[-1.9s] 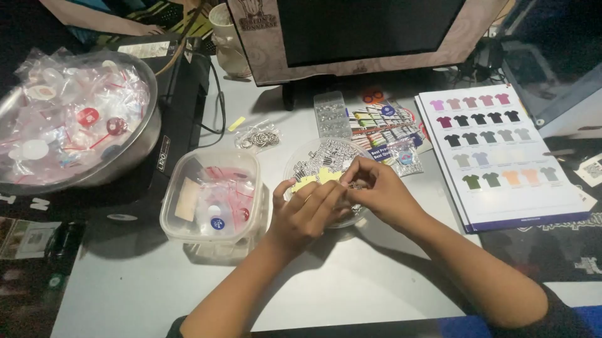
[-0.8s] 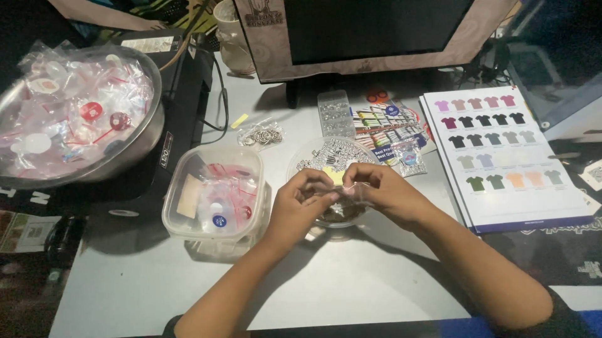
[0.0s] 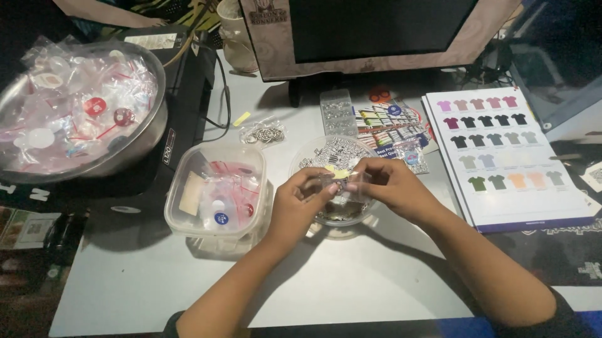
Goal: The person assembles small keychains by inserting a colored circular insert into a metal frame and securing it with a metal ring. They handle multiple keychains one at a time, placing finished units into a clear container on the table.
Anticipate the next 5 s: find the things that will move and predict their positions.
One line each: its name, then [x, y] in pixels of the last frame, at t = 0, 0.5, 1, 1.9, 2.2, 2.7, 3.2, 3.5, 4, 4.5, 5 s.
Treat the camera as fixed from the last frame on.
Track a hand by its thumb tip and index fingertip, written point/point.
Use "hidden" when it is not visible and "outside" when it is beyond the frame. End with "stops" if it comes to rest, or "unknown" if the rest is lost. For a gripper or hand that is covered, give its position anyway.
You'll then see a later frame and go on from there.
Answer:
small clear zip bag with flower charm: [342, 189] [340, 190] [336, 182] [323, 185] [321, 185] [324, 184] [329, 191] [331, 191] [334, 193] stops
metal logo tag: hidden hidden hidden hidden hidden [356, 171] [355, 170] [346, 177] [341, 183] stops
left hand: [337, 188]/[330, 174] [333, 184]/[333, 178] [333, 182]/[319, 153] [339, 191]/[324, 163] [336, 187]/[323, 163] [338, 192]/[325, 165] [346, 199]/[332, 170] [346, 198]/[331, 170] [344, 198]/[334, 171] [346, 201]/[337, 173] [345, 201]/[339, 172]
right hand: [345, 192]/[346, 187] [344, 196]/[345, 186] [346, 184]/[343, 179] [344, 206]/[345, 186] [348, 209]/[350, 192] [354, 184]/[353, 173] [357, 168]/[365, 167] [347, 180]/[357, 169] [345, 187]/[346, 174] [346, 187]/[347, 176] [343, 190]/[341, 176]

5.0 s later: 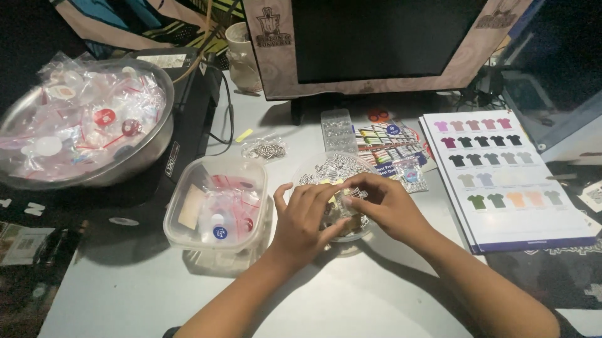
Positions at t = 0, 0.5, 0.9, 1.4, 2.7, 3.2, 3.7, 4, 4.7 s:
small clear zip bag with flower charm: [339, 209] [340, 201] [342, 198] [348, 201] [345, 195] [341, 195] [340, 210] [325, 199] [324, 200]
left hand: [345, 216]/[340, 186] [354, 220]/[329, 172] [337, 205]/[327, 194] [338, 209]/[328, 195] [334, 205]/[328, 194] [331, 200]/[322, 171] [347, 218]/[342, 191] [338, 208]/[327, 181] [346, 214]/[333, 173]
right hand: [344, 205]/[342, 191] [347, 200]/[355, 194] [347, 198]/[360, 194] [346, 204]/[360, 204] [350, 205]/[353, 201] [352, 196]/[351, 189] [344, 207]/[341, 192] [355, 195]/[354, 183] [349, 212]/[354, 206]

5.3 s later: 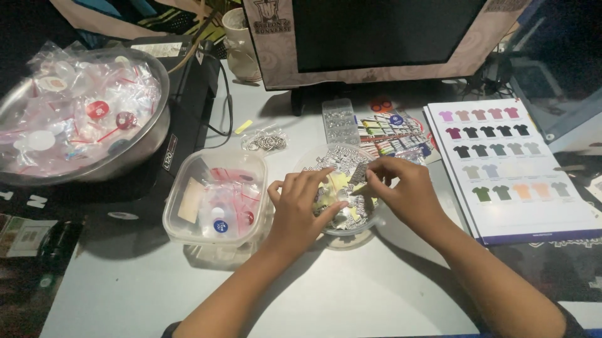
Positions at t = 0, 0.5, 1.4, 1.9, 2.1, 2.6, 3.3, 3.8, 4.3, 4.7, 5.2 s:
small clear zip bag with flower charm: [325, 194] [328, 195] [338, 199] [345, 204] [346, 206] [350, 204] [344, 199] [341, 200] [344, 205] [341, 197] [349, 194]
metal logo tag: [358, 175] [343, 186] [344, 193] hidden hidden hidden hidden hidden hidden hidden hidden
left hand: [343, 205]/[332, 167] [345, 207]/[338, 169] [348, 210]/[343, 173] [351, 213]/[351, 180] [352, 212]/[353, 181] [360, 223]/[355, 185] [331, 196]/[325, 166] [343, 206]/[330, 171] [346, 208]/[331, 173] [339, 201]/[325, 176] [335, 194]/[329, 184]
right hand: [364, 173]/[365, 170] [352, 189]/[350, 172] [352, 189]/[345, 181] [349, 198]/[347, 184] [349, 196]/[346, 183] [349, 199]/[345, 187] [351, 197]/[355, 188] [347, 198]/[347, 193] [349, 200]/[348, 197] [350, 199]/[349, 200] [353, 194]/[360, 190]

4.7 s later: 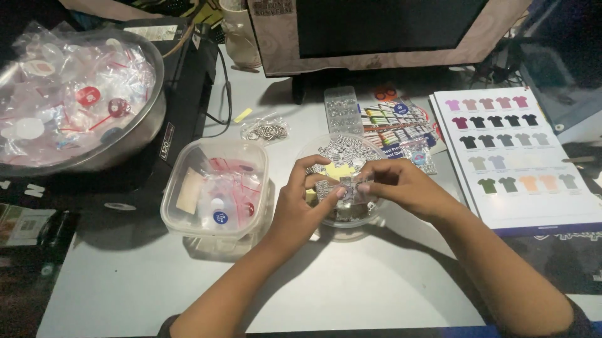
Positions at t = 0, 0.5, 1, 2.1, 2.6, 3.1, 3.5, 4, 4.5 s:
left hand: [342, 194]/[328, 167] [337, 186]/[331, 175] [331, 182]/[327, 175] [338, 187]/[330, 178] [327, 183]/[323, 175] [342, 190]/[342, 185] [341, 189]/[336, 185] [337, 193]/[334, 188] [329, 205]/[324, 176]
right hand: [353, 191]/[352, 193] [357, 186]/[363, 181] [360, 185]/[355, 177] [358, 184]/[358, 177] [362, 170]/[359, 163] [347, 193]/[345, 184] [357, 180]/[354, 176] [347, 191]/[346, 183] [337, 179]/[336, 174]

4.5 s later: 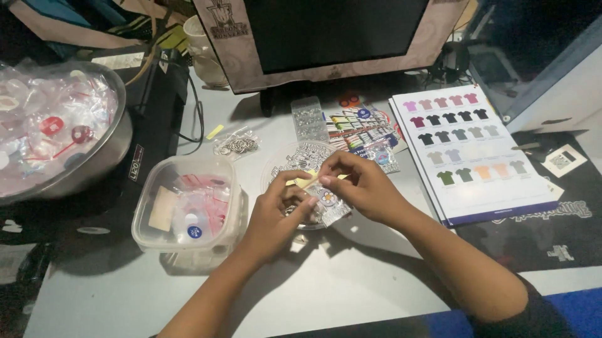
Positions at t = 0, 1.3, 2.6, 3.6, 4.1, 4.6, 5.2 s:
small clear zip bag with flower charm: [325, 197] [401, 167] stops
left hand: [315, 204]/[311, 179] [213, 203]/[218, 199] [327, 189]/[325, 164] [328, 184]/[328, 184] [337, 197]/[326, 196] [341, 200]/[334, 197] [331, 193]/[327, 196]
right hand: [322, 181]/[321, 178] [336, 206]/[329, 198] [342, 184]/[340, 179] [333, 196]/[333, 192] [337, 198]/[344, 196] [336, 205]/[341, 198] [340, 192]/[344, 192]

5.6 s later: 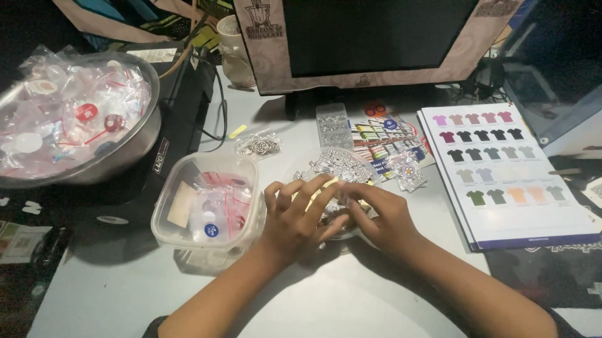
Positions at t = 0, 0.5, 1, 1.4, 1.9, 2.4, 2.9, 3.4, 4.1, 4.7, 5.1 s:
small clear zip bag: [340, 199] [337, 197] [335, 197] [331, 198] [324, 195] stops
metal logo tag: hidden hidden hidden hidden hidden hidden [351, 188] [345, 177] [344, 175] [339, 179] [353, 169]
left hand: [343, 210]/[338, 183] [335, 207]/[333, 180] [332, 207]/[336, 183] [334, 210]/[337, 183] [331, 202]/[329, 182] [329, 200]/[324, 176] [328, 199]/[323, 176] [329, 200]/[324, 175] [333, 201]/[326, 174] [334, 200]/[325, 170] [333, 199]/[324, 168]
right hand: [347, 201]/[342, 189] [351, 191]/[350, 185] [331, 213]/[337, 197] [336, 203]/[331, 201] [355, 179]/[353, 172] [346, 203]/[351, 199] [346, 197]/[348, 184] [362, 181]/[360, 168] [356, 177]/[357, 169] [355, 182]/[355, 175] [372, 171]/[370, 167]

